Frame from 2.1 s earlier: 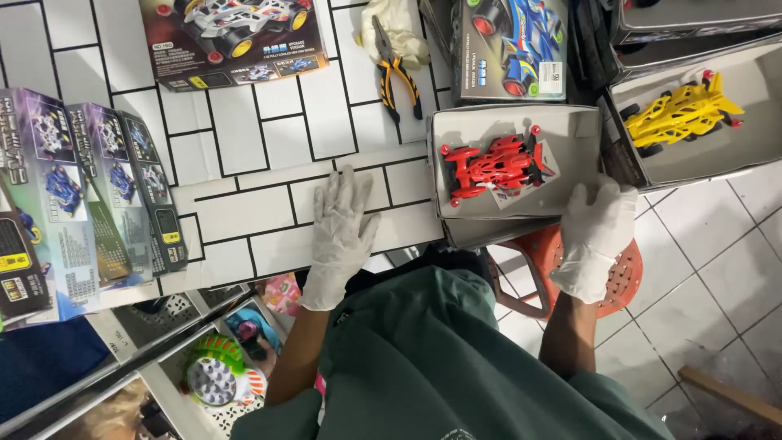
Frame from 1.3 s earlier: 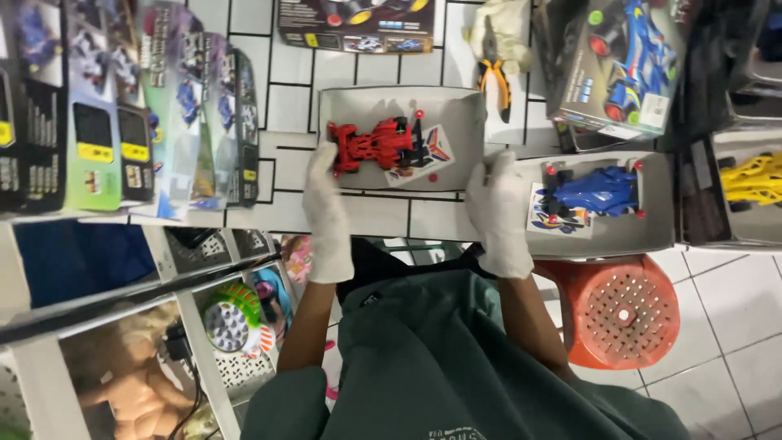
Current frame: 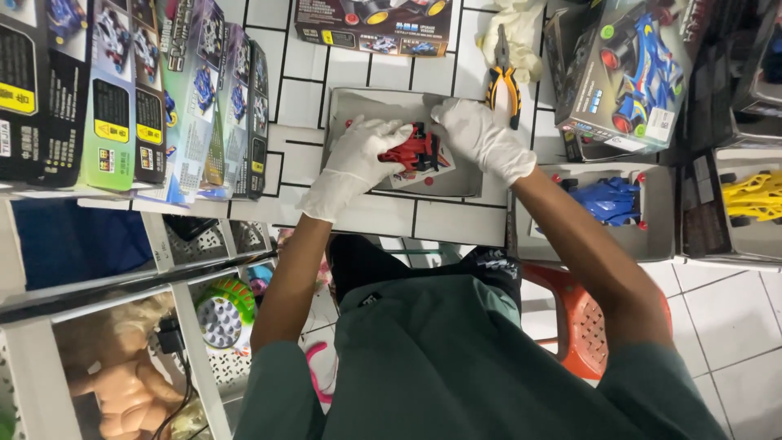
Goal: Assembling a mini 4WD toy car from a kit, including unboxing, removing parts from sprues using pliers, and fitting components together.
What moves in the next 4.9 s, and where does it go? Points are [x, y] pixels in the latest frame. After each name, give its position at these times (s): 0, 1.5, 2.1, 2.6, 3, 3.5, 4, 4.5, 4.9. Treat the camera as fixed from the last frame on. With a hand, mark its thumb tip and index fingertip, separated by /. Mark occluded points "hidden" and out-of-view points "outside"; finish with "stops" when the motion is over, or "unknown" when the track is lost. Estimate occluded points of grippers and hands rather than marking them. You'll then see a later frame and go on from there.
red car body shell: [397, 147] [407, 148] [406, 161] [427, 144] [427, 141] [428, 139] [395, 130] [430, 146] [473, 136]
black car chassis: [409, 149] [409, 151] [406, 162] [393, 149] [363, 149] [363, 149] [363, 149] [363, 149] [395, 161]
left hand: [401, 170]/[411, 131] [405, 178]/[407, 115] [381, 180]/[392, 118] [398, 138]/[385, 84] [433, 163]/[413, 146] [439, 157]/[418, 152] [413, 130]/[403, 131] [439, 150]/[442, 113] [396, 192]/[386, 137]
right hand: [428, 127]/[441, 121] [418, 166]/[422, 138] [424, 151]/[420, 138] [448, 140]/[437, 127] [434, 144]/[441, 134] [441, 136]/[450, 132] [445, 150]/[462, 167] [441, 172]/[455, 113] [487, 122]/[492, 112]

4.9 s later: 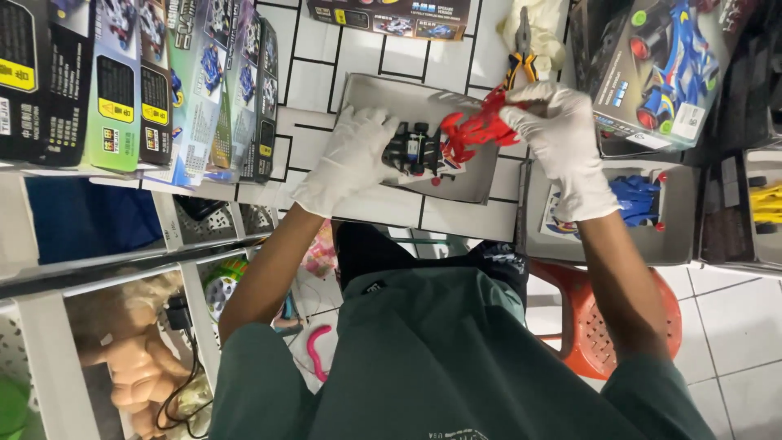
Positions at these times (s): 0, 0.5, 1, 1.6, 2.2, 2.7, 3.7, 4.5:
red car body shell: [481, 127] [423, 156] stops
black car chassis: [403, 148] [385, 120] [416, 133] [394, 128] [397, 143] [399, 155] [400, 161] [406, 143]
left hand: [403, 180]/[395, 123] [382, 147]/[384, 114] [428, 111]/[416, 71] [385, 117]/[370, 105] [410, 129]/[400, 125] [415, 137]/[408, 133] [413, 148]/[413, 139] [417, 121]/[403, 125]
right hand: [501, 111]/[506, 101] [463, 128]/[450, 120] [448, 129]/[454, 114] [427, 151]/[438, 132] [435, 113]/[441, 126] [432, 135]/[430, 130] [438, 118]/[443, 111] [405, 143]/[405, 133]

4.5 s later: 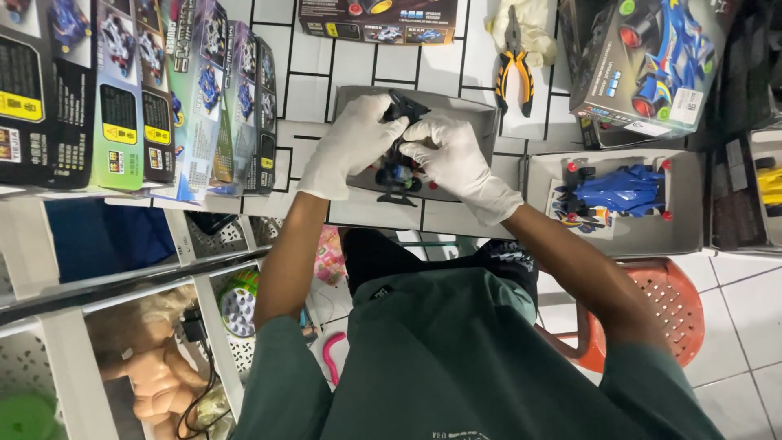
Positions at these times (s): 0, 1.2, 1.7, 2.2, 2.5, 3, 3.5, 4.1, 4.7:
black car chassis: [400, 147] [388, 114] [395, 111] [391, 116] [378, 135] [382, 130] [394, 128] [400, 125] [409, 130]
left hand: [409, 124]/[396, 129] [400, 133]/[378, 115] [403, 144]/[392, 116] [381, 120]/[387, 72] [372, 96]/[394, 110] [407, 104]/[402, 116] [407, 96]/[414, 127] [411, 101]/[411, 122] [421, 105]/[410, 114]
right hand: [399, 147]/[399, 136] [413, 142]/[414, 128] [402, 105]/[404, 113] [404, 145]/[391, 131] [384, 169]/[377, 156] [392, 170]/[390, 152] [398, 165]/[397, 152] [407, 165]/[404, 154] [416, 162]/[410, 154]

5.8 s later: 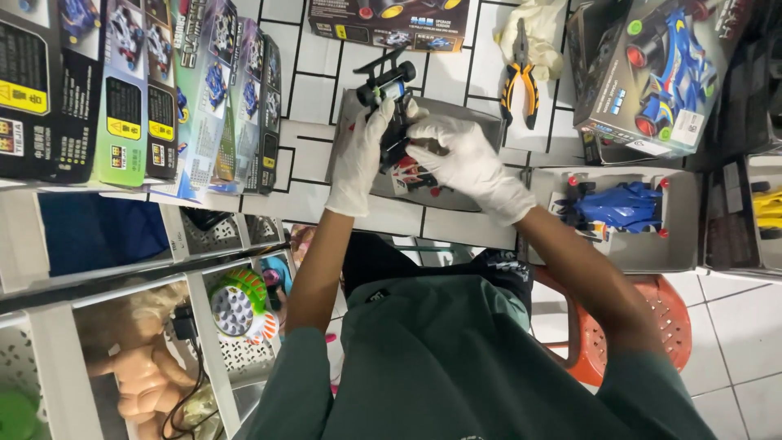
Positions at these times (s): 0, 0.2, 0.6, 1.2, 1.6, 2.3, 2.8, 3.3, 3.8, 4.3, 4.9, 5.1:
black car chassis: [392, 116] [396, 115] [392, 107] [383, 122] [401, 133] [329, 110] [379, 140] stops
thin metal axle with black wheel: hidden hidden hidden [448, 160] [453, 153] [462, 141] [436, 145] [440, 158] [442, 154] [455, 151] [458, 154] [458, 156]
left hand: [395, 102]/[386, 100] [400, 102]/[388, 96] [393, 110]/[383, 101] [382, 100]/[377, 94] [406, 121]/[393, 106] [332, 142]/[335, 145] [372, 144]/[357, 159] [432, 174]/[430, 169] [443, 169]/[427, 167] [450, 147]/[449, 160] [470, 149]/[467, 147] [474, 147]/[474, 145]
right hand: [403, 148]/[407, 133] [398, 141]/[403, 141] [396, 158]/[401, 164] [454, 136]/[442, 135] [419, 162]/[417, 151] [477, 141]/[480, 138] [447, 142]/[445, 129] [449, 164]/[442, 166] [511, 151]/[504, 133] [454, 155]/[453, 136] [471, 168]/[466, 165] [471, 164]/[468, 168]

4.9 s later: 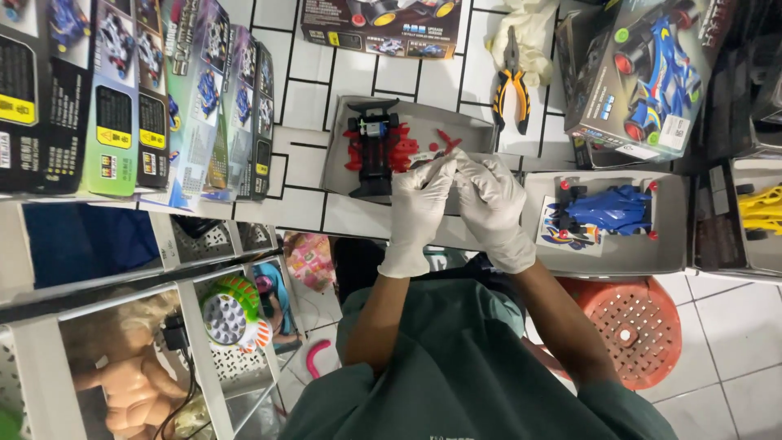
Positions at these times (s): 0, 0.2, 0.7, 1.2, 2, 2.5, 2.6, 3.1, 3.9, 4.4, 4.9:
thin metal axle with black wheel: [452, 159] [453, 161] [448, 161] [419, 170] [440, 156] [448, 159] stops
small black wheel: hidden hidden [452, 162] [462, 199] stops
left hand: [464, 154]/[461, 152] [469, 152]/[468, 149] [461, 162]/[463, 161] [411, 181]/[431, 152] [448, 149]/[444, 152] [463, 160]/[463, 154] [466, 161]/[461, 153] [463, 159]/[456, 147] [452, 162]/[452, 153] [464, 170]/[456, 160] [456, 164]/[449, 156]
right hand: [465, 173]/[460, 170] [465, 168]/[462, 173] [456, 160]/[456, 162] [478, 174]/[460, 167] [448, 168]/[442, 149] [466, 166]/[459, 164] [460, 164]/[454, 161] [462, 173]/[463, 168] [451, 168]/[456, 170] [460, 172]/[463, 174] [458, 170]/[462, 169]

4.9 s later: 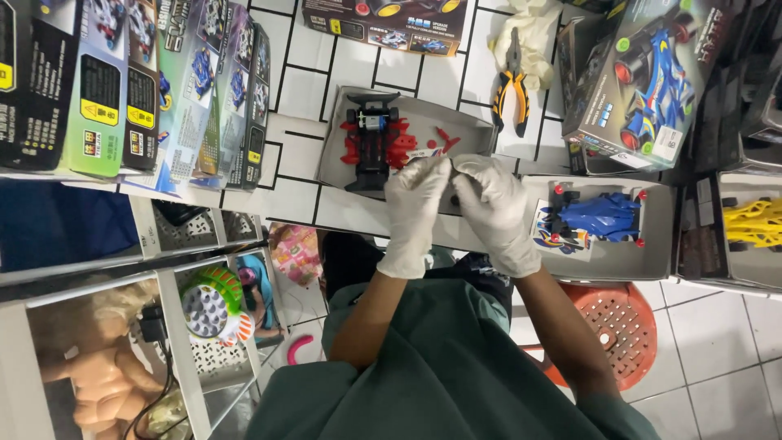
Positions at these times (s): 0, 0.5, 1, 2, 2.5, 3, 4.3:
black car chassis: [371, 142] [371, 142] [378, 139] [415, 183] [419, 214] [471, 199] [407, 148]
thin metal axle with black wheel: hidden hidden [359, 114] [393, 144] [397, 177] [270, 160] [340, 164]
left hand: [453, 164]/[446, 155] [373, 140]/[364, 135] [379, 147]/[349, 105] [391, 146]/[396, 139] [405, 186]/[400, 161] [282, 165]/[284, 163] [336, 158]/[339, 162]
right hand: [455, 170]/[460, 170] [476, 165]/[451, 159] [382, 118]/[393, 93] [394, 146]/[400, 133] [413, 179]/[415, 170] [434, 168]/[445, 161] [378, 113]/[409, 110]

